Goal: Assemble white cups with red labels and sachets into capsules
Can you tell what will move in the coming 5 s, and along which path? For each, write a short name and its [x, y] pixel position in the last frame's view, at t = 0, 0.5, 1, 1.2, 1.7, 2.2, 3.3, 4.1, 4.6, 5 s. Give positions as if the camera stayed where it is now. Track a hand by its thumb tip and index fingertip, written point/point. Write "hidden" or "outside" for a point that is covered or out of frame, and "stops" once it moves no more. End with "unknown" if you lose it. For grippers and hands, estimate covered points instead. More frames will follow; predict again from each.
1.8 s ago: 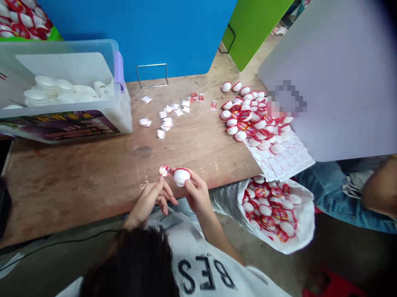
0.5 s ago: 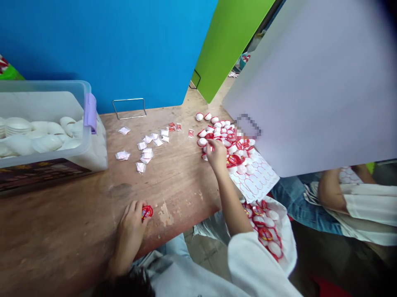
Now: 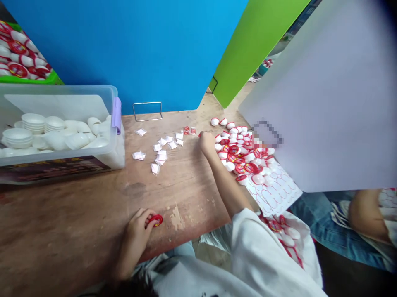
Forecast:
red oval lid: [156, 219] [151, 216] [152, 211] [148, 208] [154, 211] [147, 209] [81, 255] [113, 215] [100, 212] [27, 101]
small red sachet: hidden hidden hidden [176, 160] [165, 180] [148, 208] [80, 246] [113, 213] [99, 205] [27, 93]
small white sachet: [180, 142] [180, 142] [179, 143] [169, 161] [158, 208] [145, 212] [89, 250] [108, 215] [90, 209] [7, 91]
stack of white cups: hidden hidden hidden hidden hidden hidden [88, 148] [124, 226] [104, 230] hidden
white cup: hidden hidden hidden hidden hidden hidden hidden [136, 218] [145, 215] [172, 222]
left hand: [153, 218]/[156, 219] [148, 218]/[150, 219] [147, 215]/[149, 214] [142, 213]/[145, 211] [150, 212]/[150, 200] [151, 216]/[146, 198] [70, 255]/[82, 232] [107, 221]/[108, 211] [90, 212]/[91, 202] [3, 93]/outside
right hand: [202, 137]/[200, 137] [192, 133]/[191, 133] [181, 145]/[179, 146] [171, 163]/[171, 158] [161, 212]/[159, 209] [157, 225]/[146, 217] [101, 150]/[94, 147] [133, 215]/[137, 211] [144, 213]/[149, 208] [171, 223]/[181, 222]

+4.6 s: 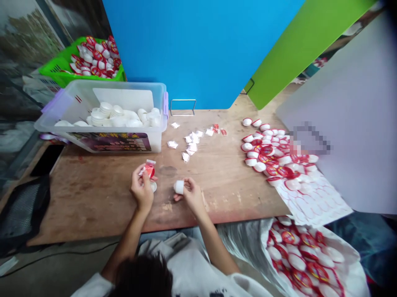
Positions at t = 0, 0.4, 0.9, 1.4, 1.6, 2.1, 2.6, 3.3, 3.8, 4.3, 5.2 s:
red oval lid: [151, 173] [125, 86] [175, 160] [193, 194] [194, 196] [204, 192] [208, 197] [215, 205] [216, 206] [219, 207] [218, 203]
small red sachet: [149, 169] [124, 81] [176, 152] [195, 190] hidden hidden hidden [216, 204] [218, 205] [221, 206] hidden
small white sachet: [142, 172] [115, 79] [184, 144] [190, 184] hidden hidden hidden hidden hidden hidden hidden
white cup: [179, 187] [202, 196] [201, 190] [208, 189] [204, 195] [209, 197] [214, 200] [221, 206] [223, 208] [227, 208] [222, 207]
left hand: [146, 171]/[144, 165] [118, 80]/[114, 73] [176, 150]/[177, 141] [197, 188]/[191, 180] [200, 192]/[194, 191] [204, 199]/[203, 181] [210, 205]/[212, 191] [214, 213]/[218, 200] [218, 218]/[221, 200] [219, 216]/[226, 201] [213, 215]/[219, 191]
right hand: [179, 185]/[182, 183] [202, 196]/[210, 199] [203, 195]/[210, 196] [213, 193]/[216, 185] [203, 201]/[208, 189] [207, 203]/[213, 194] [213, 205]/[214, 197] [226, 209]/[219, 200] [225, 212]/[220, 200] [228, 212]/[224, 200] [227, 207]/[222, 200]

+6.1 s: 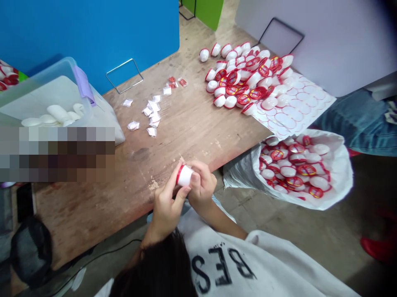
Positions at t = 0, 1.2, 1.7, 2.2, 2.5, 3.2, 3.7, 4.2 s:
red oval lid: [180, 174] [168, 174] [172, 180] [171, 182] [172, 179] [178, 173] [173, 170] [176, 171]
white cup: [185, 176] [169, 183] [173, 186] [172, 189] [174, 184] [179, 181] [172, 179] [175, 179]
left hand: [187, 187]/[178, 163] [175, 191]/[173, 169] unknown
right hand: [192, 174]/[184, 167] [177, 181]/[176, 172] [180, 184]/[174, 174] [180, 186]/[175, 176] [178, 183]/[172, 171] [176, 186]/[185, 176] [179, 180]/[180, 174] [177, 179]/[182, 173]

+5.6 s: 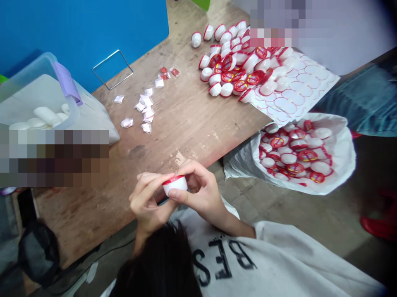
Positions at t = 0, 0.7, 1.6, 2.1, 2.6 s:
red oval lid: [174, 179] [178, 180] [183, 153] [277, 22] hidden
white cup: [176, 186] [179, 187] [183, 160] [274, 32] hidden
left hand: [180, 191]/[174, 176] [183, 189]/[177, 174] [180, 162]/[183, 159] [141, 158]/[146, 156] [130, 165]/[133, 161]
right hand: [167, 193]/[178, 184] [171, 189]/[177, 184] [185, 159]/[181, 155] [265, 38]/[260, 41] [249, 30]/[250, 14]

